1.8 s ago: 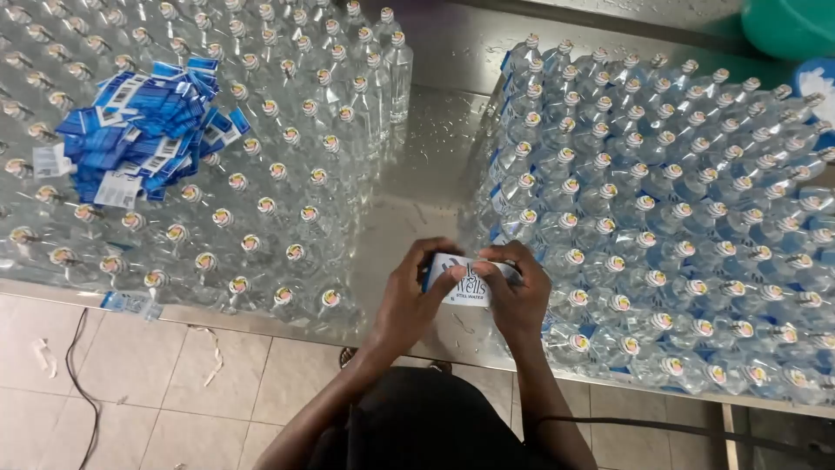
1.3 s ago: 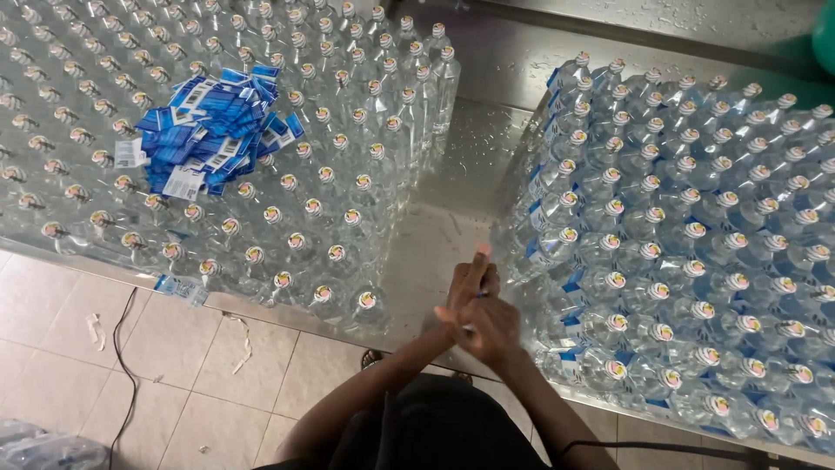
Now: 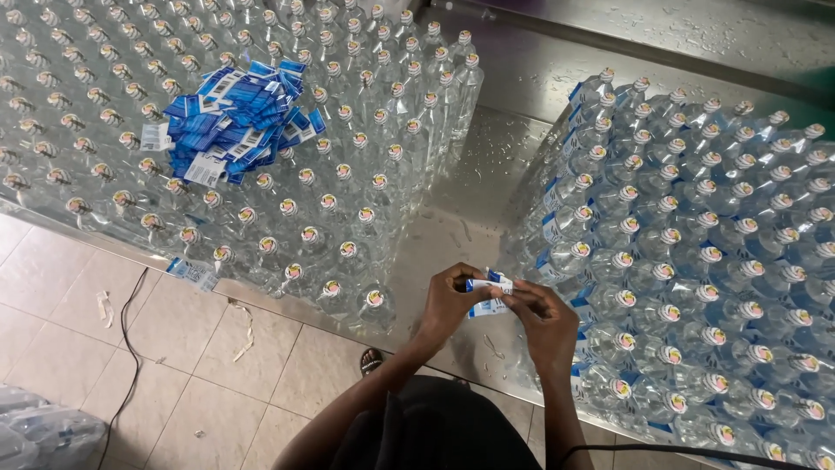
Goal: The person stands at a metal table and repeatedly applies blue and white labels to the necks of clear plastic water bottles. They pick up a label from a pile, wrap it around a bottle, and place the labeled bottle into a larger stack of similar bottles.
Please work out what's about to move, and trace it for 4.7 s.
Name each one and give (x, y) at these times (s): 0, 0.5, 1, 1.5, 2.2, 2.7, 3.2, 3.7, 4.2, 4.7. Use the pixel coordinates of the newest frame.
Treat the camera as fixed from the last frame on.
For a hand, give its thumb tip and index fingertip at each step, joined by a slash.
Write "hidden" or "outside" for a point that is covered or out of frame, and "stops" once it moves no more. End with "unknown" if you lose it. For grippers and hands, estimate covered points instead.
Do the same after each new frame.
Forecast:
blue and white sleeve label: (489, 294) (510, 283) (501, 295) (510, 308) (508, 304) (503, 277) stops
left hand: (497, 290)/(484, 281) (474, 265)/(496, 286) (493, 294)/(492, 270) (501, 289)/(510, 276) (493, 278)/(500, 274) (493, 271)/(487, 256) (500, 260)/(495, 261) (486, 270)/(490, 258) (489, 295)/(489, 257) (485, 270)/(489, 258)
right hand: (504, 300)/(516, 281) (529, 294)/(540, 280) (528, 306)/(525, 296) (523, 333)/(521, 325) (529, 301)/(521, 286) (522, 277)/(520, 273) (520, 287)/(523, 277) (509, 282)/(517, 264) (510, 280)/(507, 263) (513, 288)/(509, 267)

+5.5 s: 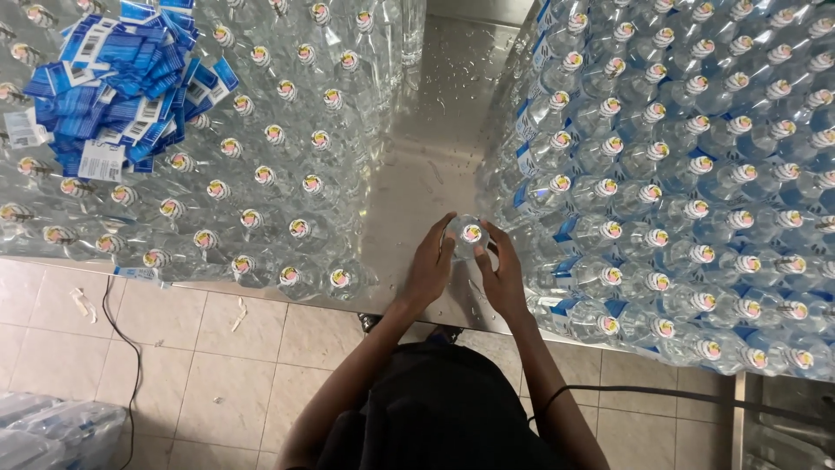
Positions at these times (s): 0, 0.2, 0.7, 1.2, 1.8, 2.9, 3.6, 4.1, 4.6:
blue and white sleeve label: (467, 239) (468, 240) (467, 245) (465, 247) (465, 248) (514, 231) stops
clear plastic water bottle: (467, 239) (469, 238) (467, 240) (467, 242) (467, 241) (528, 230) stops
blue and white sleeve label: hidden hidden hidden hidden hidden hidden hidden (322, 220) (454, 261)
clear plastic water bottle: (344, 282) (344, 282) (344, 282) (344, 282) (344, 282) (344, 282) (412, 263) (416, 258) (428, 253)
left hand: (449, 234)/(453, 212) (446, 235)/(454, 213) (444, 240)/(450, 214) (439, 240)/(447, 215) (439, 250)/(439, 241) (340, 333)/(356, 332) (142, 132)/(144, 124) (300, 226)/(288, 218) (421, 251)/(430, 257)
right hand: (479, 246)/(482, 220) (464, 257)/(486, 220) (454, 269)/(493, 224) (453, 262)/(488, 223) (445, 269)/(488, 221) (387, 314)/(409, 265) (390, 280)/(412, 266) (419, 293)/(447, 252) (457, 259)/(472, 247)

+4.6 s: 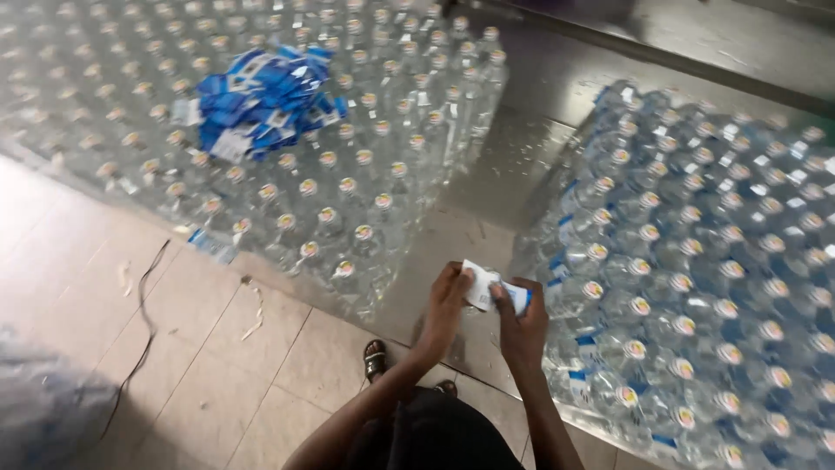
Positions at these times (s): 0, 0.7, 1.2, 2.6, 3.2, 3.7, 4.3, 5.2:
blue and white sleeve label: (494, 290) (481, 314) (457, 309) (457, 304) (454, 327) (477, 301) (498, 276) (492, 270)
left hand: (469, 271)/(475, 281) (455, 285)/(468, 294) (453, 304)/(447, 287) (436, 293)/(446, 288) (448, 302)/(448, 292) (450, 294)/(473, 276) (492, 284)/(513, 260) (482, 272)/(490, 251)
right hand: (498, 288)/(511, 284) (506, 295)/(505, 313) (462, 308)/(478, 290) (469, 305)/(475, 284) (476, 341)/(477, 313) (512, 331)/(511, 316) (529, 321)/(527, 307) (478, 301)/(493, 280)

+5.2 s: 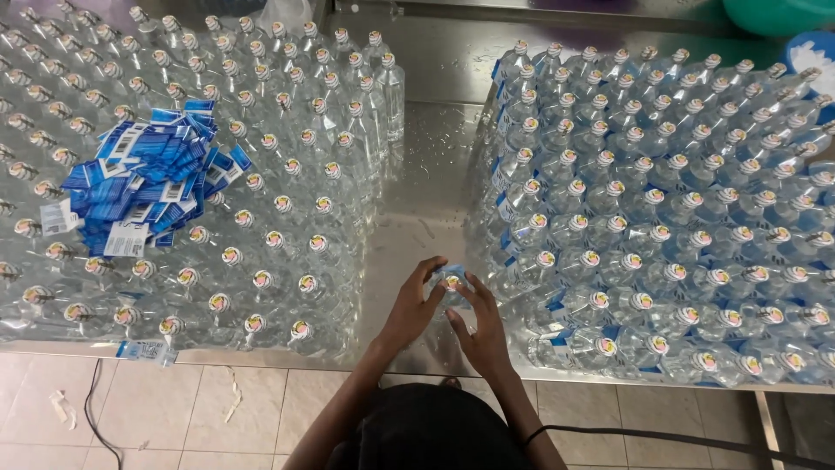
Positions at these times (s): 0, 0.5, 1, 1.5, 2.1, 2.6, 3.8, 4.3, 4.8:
blue and white sleeve label: (451, 275) (451, 281) (450, 282) (450, 282) (450, 282) (441, 286) (439, 289) (439, 293) (440, 296)
left hand: (443, 282)/(444, 257) (437, 281)/(444, 263) (435, 273)/(444, 263) (445, 278)/(455, 269) (438, 273)/(447, 262) (420, 290)/(420, 271) (416, 291)/(422, 270) (410, 292)/(419, 278) (415, 291)/(419, 279)
right hand: (449, 311)/(457, 285) (446, 319)/(452, 310) (447, 315)/(461, 301) (457, 303)/(463, 292) (456, 305)/(463, 291) (460, 305)/(465, 296) (450, 308)/(459, 281) (439, 315)/(466, 285) (425, 325)/(456, 289)

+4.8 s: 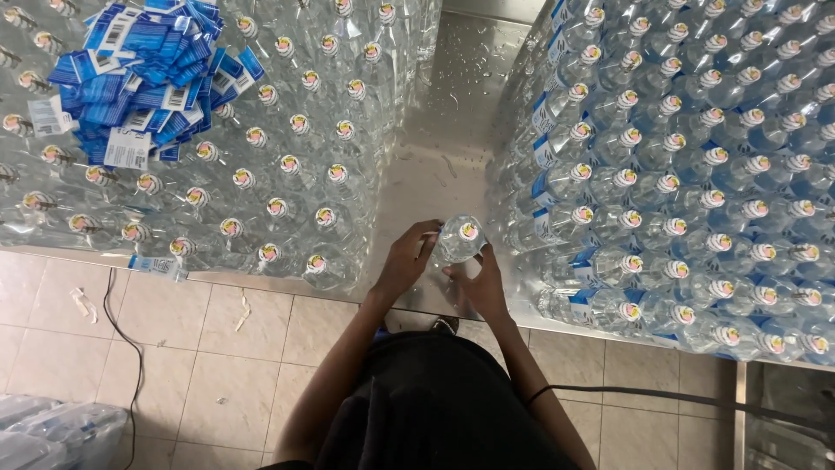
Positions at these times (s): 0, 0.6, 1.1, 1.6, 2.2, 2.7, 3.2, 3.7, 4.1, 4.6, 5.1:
blue and white sleeve label: (459, 243) (459, 242) (458, 244) (460, 247) (461, 251) (462, 250) (455, 253) (494, 270) (539, 265) (540, 251) (540, 251)
clear plastic water bottle: (462, 239) (461, 239) (461, 240) (462, 243) (464, 247) (466, 246) (461, 248) (508, 272) (556, 266) (556, 248) (556, 248)
left hand: (435, 236)/(439, 223) (456, 260)/(447, 217) (451, 260)/(443, 219) (450, 260)/(439, 235) (439, 254)/(442, 252) (440, 231)/(452, 219) (435, 232)/(442, 232) (485, 284)/(488, 250) (524, 282)/(524, 233) (296, 286)/(300, 271) (115, 244)/(108, 221)
right hand: (440, 270)/(476, 236) (451, 265)/(483, 227) (448, 262)/(483, 224) (456, 267)/(489, 237) (443, 274)/(490, 235) (445, 270)/(487, 234) (437, 266)/(474, 238) (490, 295)/(513, 294) (492, 323)/(500, 311) (354, 310)/(365, 257) (425, 111)/(439, 82)

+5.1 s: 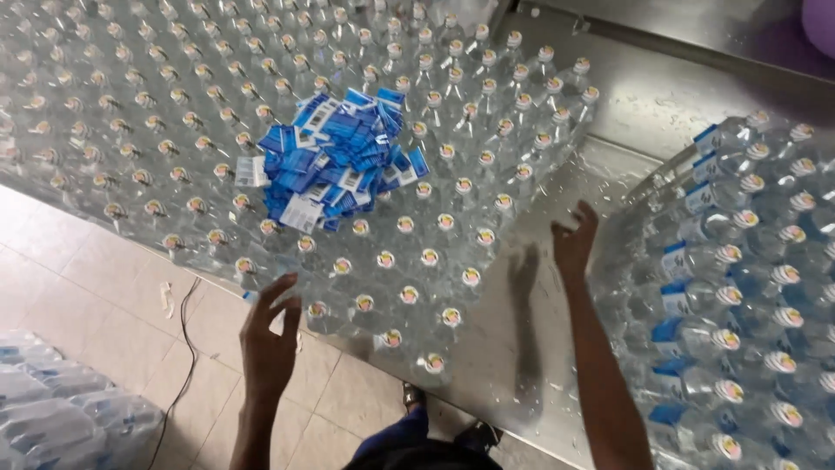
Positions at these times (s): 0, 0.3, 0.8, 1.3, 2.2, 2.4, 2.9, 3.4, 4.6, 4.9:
blue and white sleeve label: hidden hidden hidden (370, 233) (603, 425) (605, 422) (564, 392) (548, 367) (606, 394) (600, 400)
clear plastic water bottle: (577, 123) (582, 123) (578, 199) (562, 317) (591, 338) (591, 338) (575, 316) (561, 348) (583, 366) (583, 366)
left hand: (294, 301)/(295, 279) (293, 268)/(295, 244) (309, 204)/(298, 177) (350, 238)/(348, 239) (603, 388)/(595, 429) (589, 392)/(603, 402) (563, 385)/(540, 359) (559, 356)/(543, 345) (611, 400)/(589, 344) (586, 379)/(576, 338)
right hand: (557, 222)/(580, 200) (561, 149)/(582, 109) (553, 208)/(595, 190) (538, 325)/(607, 314) (613, 388)/(620, 409) (639, 381)/(634, 394) (543, 338)/(583, 297) (546, 385)/(588, 351) (624, 398)/(630, 394) (633, 402)/(633, 396)

